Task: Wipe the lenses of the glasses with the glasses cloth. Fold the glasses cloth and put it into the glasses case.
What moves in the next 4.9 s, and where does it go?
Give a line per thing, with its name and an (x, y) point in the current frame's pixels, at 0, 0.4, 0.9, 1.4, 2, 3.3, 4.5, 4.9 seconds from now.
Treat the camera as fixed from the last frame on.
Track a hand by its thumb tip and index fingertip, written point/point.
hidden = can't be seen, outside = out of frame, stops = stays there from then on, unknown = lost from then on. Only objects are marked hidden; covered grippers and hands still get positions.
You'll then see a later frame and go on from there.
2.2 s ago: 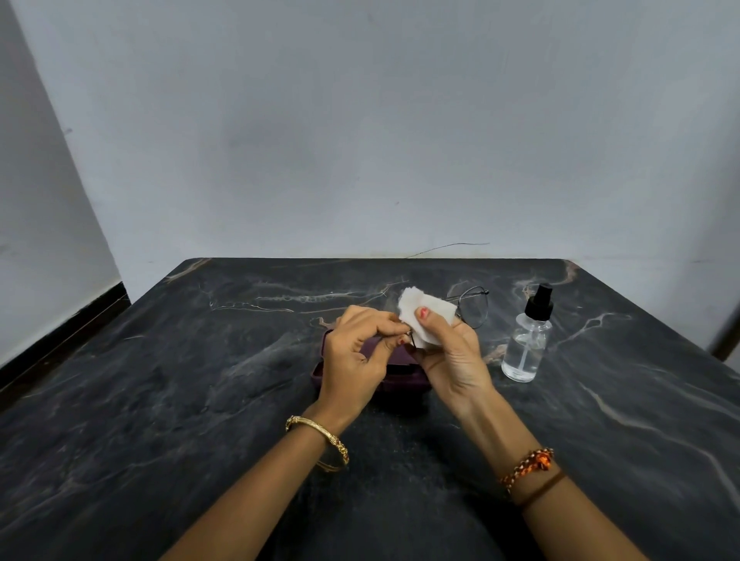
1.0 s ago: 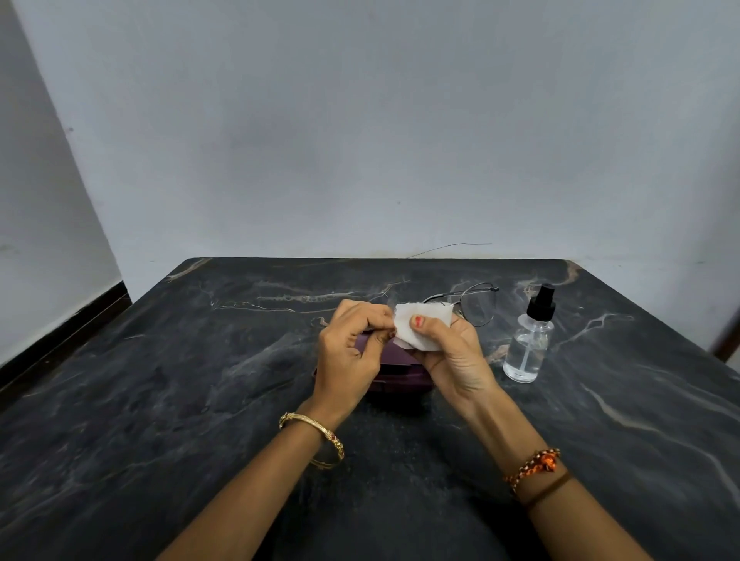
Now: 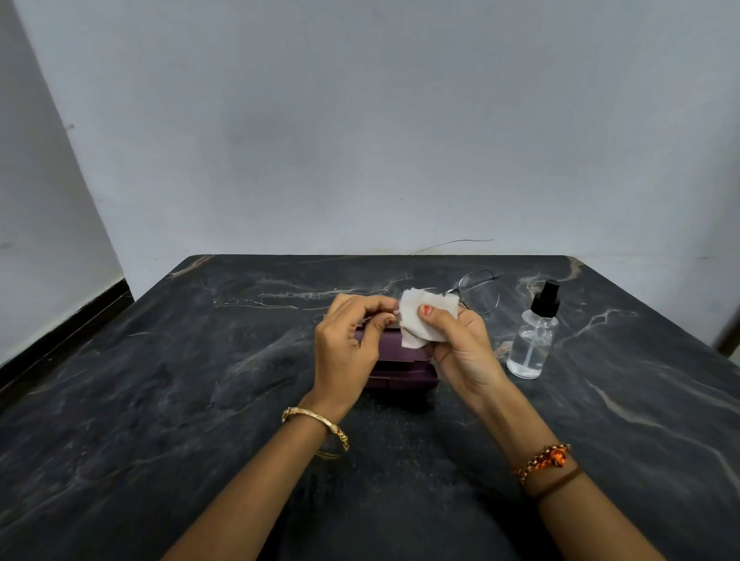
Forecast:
thin metal-framed glasses: (449, 298) (439, 294) (429, 289) (388, 258) (384, 262) (421, 294) (421, 298) (416, 299)
white glasses cloth: (425, 316) (420, 321) (423, 317) (459, 315) (464, 346) (458, 361) stops
left hand: (385, 311)/(390, 296) (372, 310)/(382, 301) (366, 303)/(372, 293) (333, 281)/(318, 260) (330, 283)/(317, 265) (359, 298)/(363, 292) (363, 295)/(360, 274) (366, 299)/(363, 284)
right hand: (415, 307)/(406, 300) (413, 315)/(401, 315) (417, 309)/(407, 316) (454, 308)/(454, 319) (465, 343)/(466, 320) (493, 283)/(471, 275) (470, 284)/(469, 278) (463, 288)/(469, 283)

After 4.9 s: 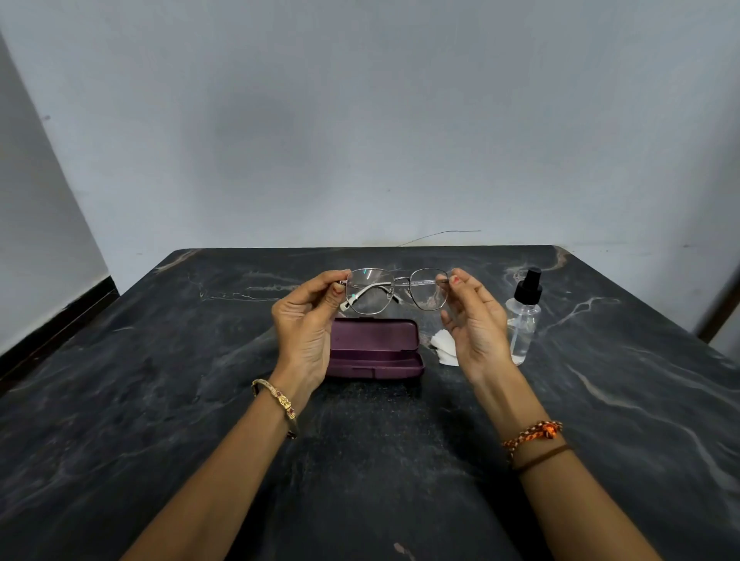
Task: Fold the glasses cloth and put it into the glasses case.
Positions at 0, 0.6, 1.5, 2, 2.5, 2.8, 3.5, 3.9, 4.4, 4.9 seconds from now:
thin metal-framed glasses: (399, 288) (390, 297) (227, 355) (227, 381) stops
white glasses cloth: (445, 347) (445, 347) (445, 347) (445, 347) (445, 347) (445, 347) (445, 347) (445, 347) (442, 346) (421, 313)
left hand: (349, 289)/(346, 273) (341, 306)/(339, 288) (180, 353)/(185, 346) (185, 373)/(191, 364) (178, 369)/(188, 359) (157, 325)/(166, 318) (292, 294)/(304, 309) (313, 303)/(320, 333) (332, 314)/(332, 321) (341, 311)/(343, 308)
right hand: (447, 277)/(452, 272) (436, 287)/(437, 282) (286, 350)/(277, 342) (275, 377)/(271, 351) (259, 387)/(274, 336) (253, 384)/(263, 331) (432, 296)/(423, 288) (455, 335)/(454, 326) (468, 346)/(462, 325) (440, 310)/(436, 293)

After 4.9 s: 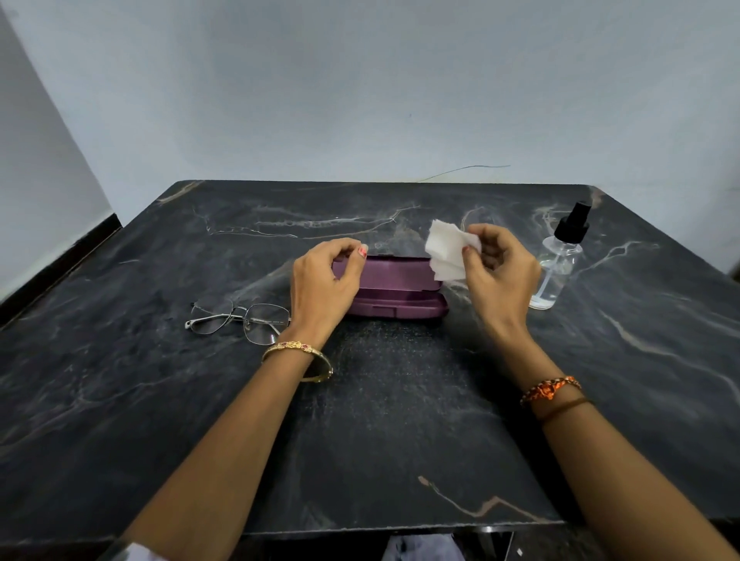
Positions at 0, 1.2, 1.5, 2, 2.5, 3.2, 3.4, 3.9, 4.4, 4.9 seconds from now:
white glasses cloth: (451, 250) (391, 261) (390, 255) (393, 274) (390, 294) (389, 302) (386, 304) stops
left hand: (362, 245)/(363, 243) (387, 246)/(397, 223) (372, 247)/(362, 216) (347, 254)/(351, 242) (345, 270)/(349, 263) (346, 286)/(352, 278) (346, 294)/(350, 283) (344, 295)/(332, 293) stops
right hand: (469, 248)/(466, 228) (388, 238)/(382, 247) (406, 238)/(396, 241) (438, 257)/(437, 255) (428, 287)/(432, 275) (429, 306)/(425, 291) (433, 306)/(423, 299) (428, 306)/(424, 304) (424, 305)/(413, 299) (425, 309)/(421, 294)

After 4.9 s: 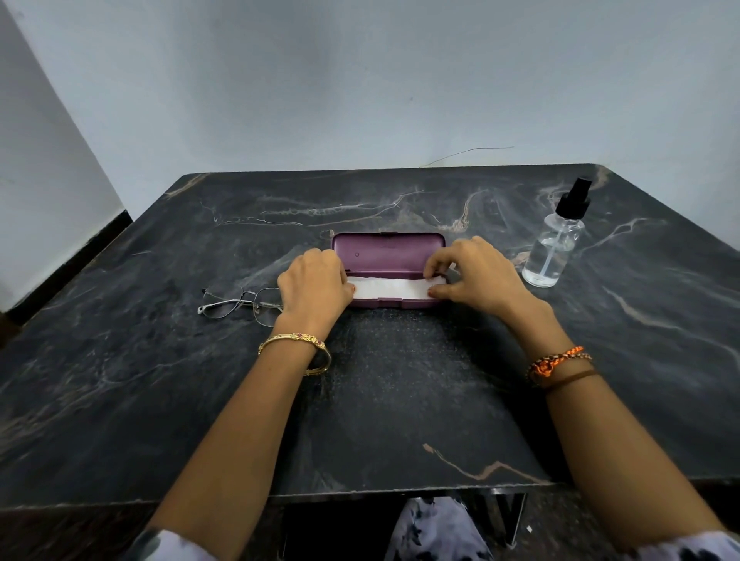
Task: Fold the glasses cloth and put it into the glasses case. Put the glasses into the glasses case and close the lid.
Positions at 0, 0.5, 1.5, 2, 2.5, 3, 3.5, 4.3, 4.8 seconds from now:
left hand: (351, 281)/(342, 277) (381, 295)/(348, 270) (371, 295)/(338, 239) (375, 291)/(350, 254) (378, 288)/(374, 238) (372, 284)/(373, 236) (372, 282)/(372, 237) (375, 265)/(365, 224) (203, 235)/(204, 226)
right hand: (428, 290)/(424, 275) (426, 295)/(425, 228) (412, 304)/(417, 236) (412, 299)/(404, 253) (416, 290)/(407, 244) (416, 289)/(407, 243) (415, 288)/(408, 244) (412, 277)/(410, 229) (344, 269)/(333, 249)

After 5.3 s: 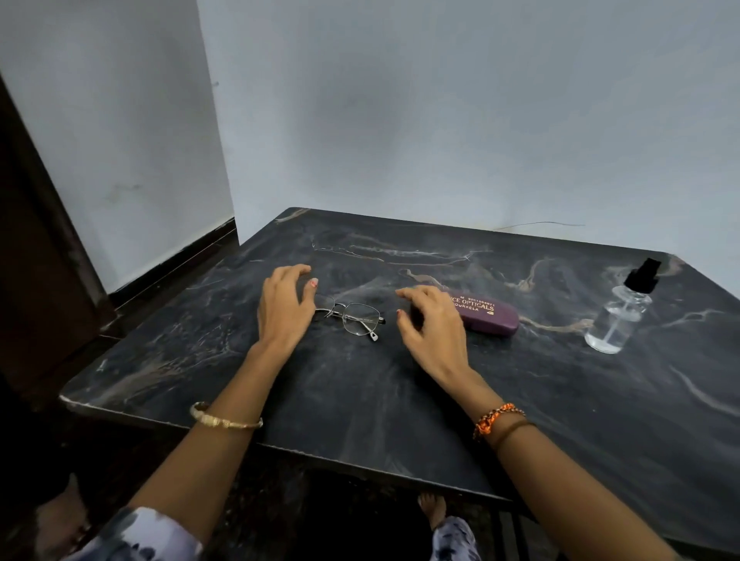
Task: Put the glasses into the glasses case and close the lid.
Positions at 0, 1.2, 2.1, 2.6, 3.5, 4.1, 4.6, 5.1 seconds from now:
thin metal-framed glasses: (338, 315) (338, 315) (338, 315) (338, 315) (338, 315) (338, 315) (338, 315) (361, 290)
left hand: (312, 279)/(308, 268) (459, 329)/(439, 285) (455, 332)/(426, 289) (442, 336)/(412, 279) (443, 339)/(416, 281) (448, 312)/(419, 262) (282, 300)/(301, 292) (314, 275)/(322, 271)
right hand: (402, 311)/(398, 293) (481, 343)/(487, 308) (478, 325)/(481, 302) (503, 289)/(503, 284) (516, 284)/(503, 298) (523, 281)/(524, 270) (389, 318)/(389, 307) (412, 290)/(412, 292)

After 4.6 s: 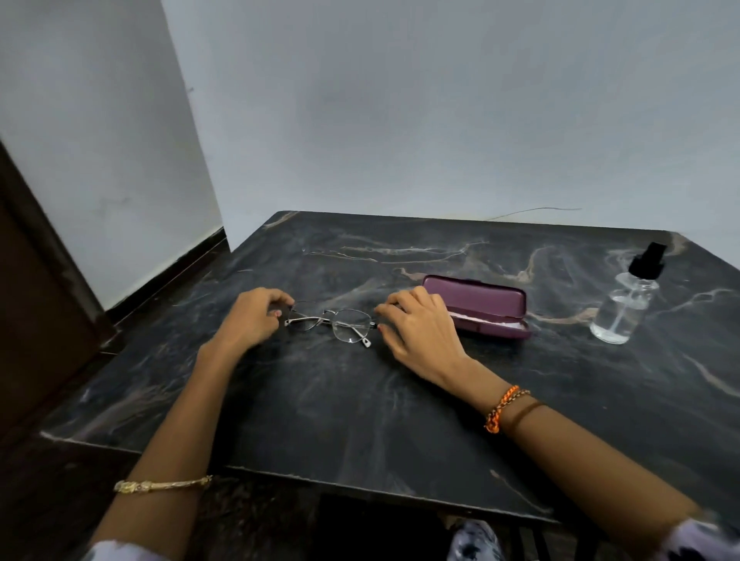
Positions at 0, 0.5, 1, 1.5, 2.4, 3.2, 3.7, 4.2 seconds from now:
thin metal-framed glasses: (328, 322) (352, 297) (475, 298) (470, 320) (469, 321) hidden hidden hidden
left hand: (271, 311)/(291, 301) (302, 283)/(310, 278) (423, 280)/(427, 276) (422, 304)/(426, 294) (439, 335)/(414, 272) (445, 330)/(444, 281) (454, 333)/(458, 286) (451, 330)/(456, 288)
right hand: (383, 323)/(382, 311) (405, 293)/(405, 294) (534, 299)/(528, 302) (526, 316)/(516, 317) (483, 335)/(517, 269) (481, 343)/(475, 298) stops

